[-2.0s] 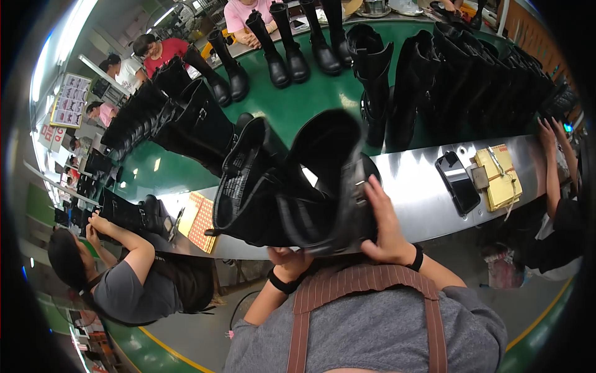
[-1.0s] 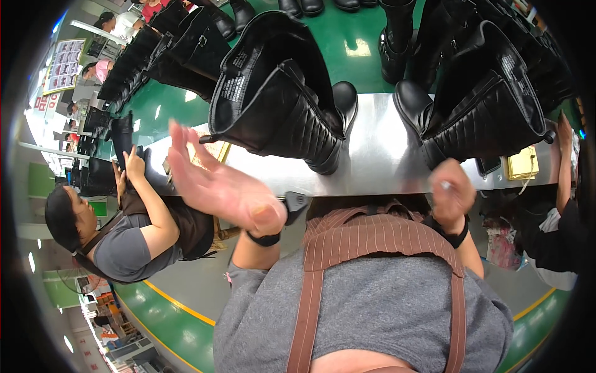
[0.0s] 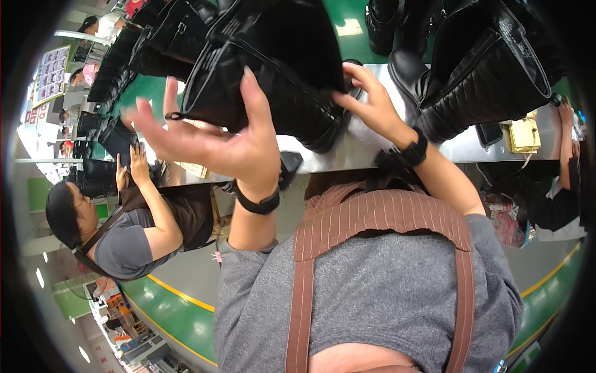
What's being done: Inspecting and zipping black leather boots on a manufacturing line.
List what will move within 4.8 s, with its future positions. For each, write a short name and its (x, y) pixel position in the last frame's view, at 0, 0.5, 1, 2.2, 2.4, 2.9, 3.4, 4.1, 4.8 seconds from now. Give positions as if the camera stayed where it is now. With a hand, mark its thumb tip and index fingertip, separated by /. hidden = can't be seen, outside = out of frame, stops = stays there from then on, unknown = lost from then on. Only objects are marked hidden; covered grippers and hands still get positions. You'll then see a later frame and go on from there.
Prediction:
black quilted leather boot: (275, 79) (272, 83) (279, 80) (276, 76) (276, 76) (282, 72) (259, 100) (275, 105) (291, 143)
black quilted leather boot: (475, 79) (475, 79) (475, 79) (466, 70) (460, 69) (458, 74) (457, 78) (459, 87) (390, 143)
left hand: (243, 79)/(149, 102) (336, 140)/(318, 124) (335, 139)/(317, 128) (409, 120)/(412, 123) (330, 177)/(314, 188) (339, 144)/(318, 105) (326, 120)/(333, 98) (326, 123)/(348, 108) (324, 127)/(343, 109)
right hand: (338, 94)/(341, 74) (337, 119)/(345, 133) (376, 124)/(372, 138) (420, 132)/(425, 110) (423, 138)/(426, 109) (421, 135)/(424, 108) (417, 113)/(401, 102) (415, 121)/(397, 109) (411, 88)/(386, 83)

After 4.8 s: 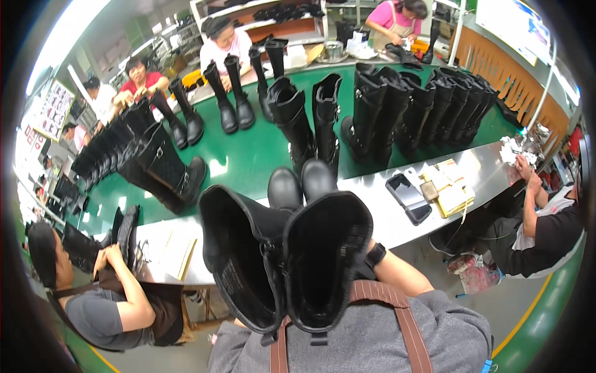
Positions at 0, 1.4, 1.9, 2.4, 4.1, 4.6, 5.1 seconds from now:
black quilted leather boot: (251, 247) (249, 178) (245, 158) (228, 183) (269, 175) (269, 31) (287, 84)
black quilted leather boot: (324, 244) (320, 149) (317, 136) (294, 164) (318, 202) (288, 26) (298, 72)
left hand: (277, 240)/(291, 226) (243, 226)/(262, 210) (248, 227)/(262, 210) (258, 234)/(283, 221) (285, 220)/(312, 214) (237, 212)/(252, 209) (237, 219)/(251, 215)
right hand: (341, 201)/(323, 201) (358, 198)/(338, 192) (357, 202)/(336, 195) (321, 235)/(333, 198) (324, 166)/(316, 129) outside (302, 52)/(296, 49)

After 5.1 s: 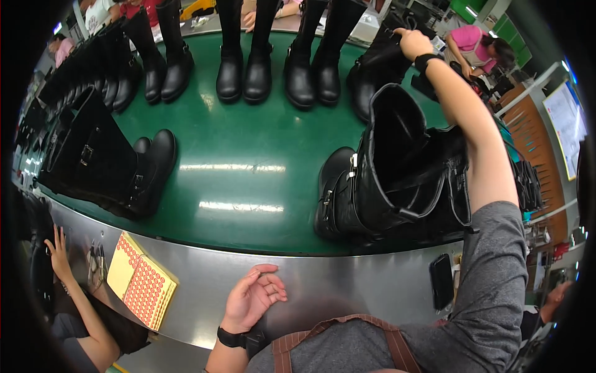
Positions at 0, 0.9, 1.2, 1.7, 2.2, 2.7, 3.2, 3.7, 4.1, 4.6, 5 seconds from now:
black quilted leather boot: (389, 61) (431, 85) stops
black quilted leather boot: hidden hidden hidden (393, 254) (393, 254) (393, 254) (404, 224) outside outside (324, 370) (314, 342)
black quilted leather boot: hidden hidden hidden (407, 217) (407, 217) (407, 217) (389, 215) (399, 346) (415, 317) (403, 290) (411, 283)
left hand: (252, 272)/(274, 268) (247, 252)/(266, 251) (193, 236)/(206, 201) (295, 286)/(306, 281) (352, 295)/(354, 297) (340, 267)/(324, 244) (355, 186)/(340, 172) (366, 348)/(375, 336) (328, 342)/(305, 368) (321, 321)/(291, 304) (319, 319)/(294, 303)
right hand: (403, 37)/(393, 28) (489, 340)/(496, 326) (406, 302)/(405, 299) (394, 309)/(396, 309) (394, 311)/(397, 313) (392, 312)/(396, 315) (396, 306)/(399, 310) (339, 359)/(375, 313) (362, 323)/(390, 303) (353, 315)/(374, 294) (360, 314)/(371, 299)

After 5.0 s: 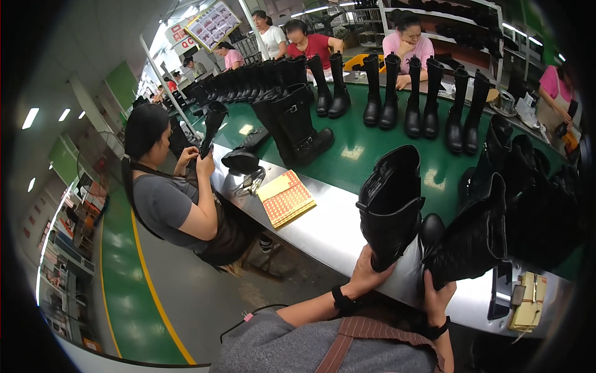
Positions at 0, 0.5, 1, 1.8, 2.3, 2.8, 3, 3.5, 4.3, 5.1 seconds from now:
black quilted leather boot: (391, 210) (389, 212) (387, 215) (387, 217) (392, 215) (375, 210) (377, 209) (371, 206) (389, 201) (413, 212)
black quilted leather boot: (466, 238) (467, 242) (468, 244) (470, 242) (477, 242) (500, 252) (498, 247) (503, 251) stops
left hand: (394, 265)/(384, 242) (393, 269)/(387, 250) (394, 270)/(391, 252) (396, 271)/(394, 254) (397, 269)/(388, 247) (393, 268)/(388, 256) (393, 268)/(389, 255) (390, 268)/(389, 254) (395, 266)/(386, 239) (415, 197)/(420, 156)
right hand: (424, 275)/(437, 264) (420, 281)/(436, 270) (418, 285)/(436, 272) (419, 286)/(438, 271) (428, 281)/(439, 271) (445, 286)/(460, 276) (451, 291)/(475, 286) (396, 258)/(398, 263) (421, 211)/(411, 234) (433, 209)/(417, 227)

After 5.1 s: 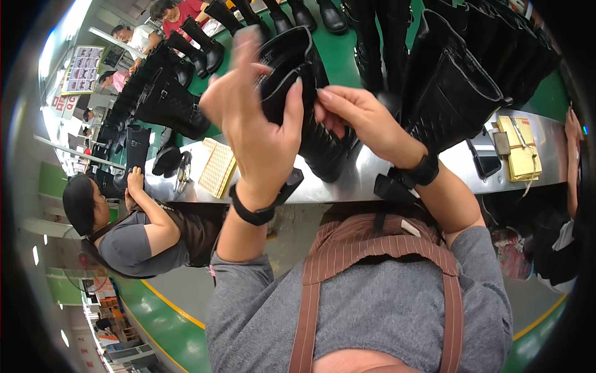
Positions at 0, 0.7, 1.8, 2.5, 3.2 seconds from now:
black quilted leather boot: (303, 107) (290, 104) (270, 97) (291, 102) (294, 142)
black quilted leather boot: (447, 93) (447, 93) (446, 93) (434, 103) (432, 129)
left hand: (289, 91)/(251, 49) (331, 157)/(304, 141) (412, 89)/(424, 114) (336, 161)/(324, 149) (330, 163)/(343, 148)
right hand: (319, 91)/(315, 120) (359, 161)/(360, 176) (406, 167)/(414, 146) (403, 162)/(410, 144) (412, 152)/(394, 142)

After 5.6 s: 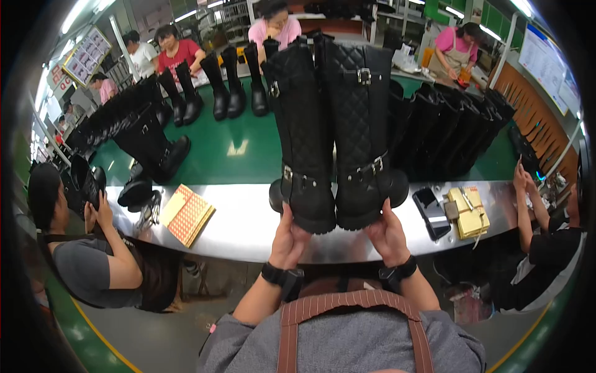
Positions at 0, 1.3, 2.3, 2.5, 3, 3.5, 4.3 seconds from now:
black quilted leather boot: (300, 138) (386, 149) (359, 72) (356, 70) (355, 87) (355, 87) hidden
black quilted leather boot: (361, 135) (400, 189) (370, 78) (371, 78) (373, 66) hidden hidden
black buckled leather boot: (332, 120) (332, 120) (332, 120) (332, 120) (332, 120) (303, 109) (288, 180)
black buckled leather boot: (352, 120) (352, 120) (352, 120) (352, 120) (352, 120) (332, 127) (412, 187)
left hand: (282, 204)/(301, 192) (316, 199)/(344, 201) (305, 191)/(319, 193) (307, 189)/(320, 190) (313, 187)/(320, 185) (332, 124)/(315, 126) (322, 229)/(292, 209)
right hand: (386, 199)/(367, 191) (467, 108)/(468, 87) (369, 56)/(365, 45) (366, 56)/(365, 44) (430, 145)/(425, 129) (376, 247)/(375, 238) (395, 210)/(395, 206)

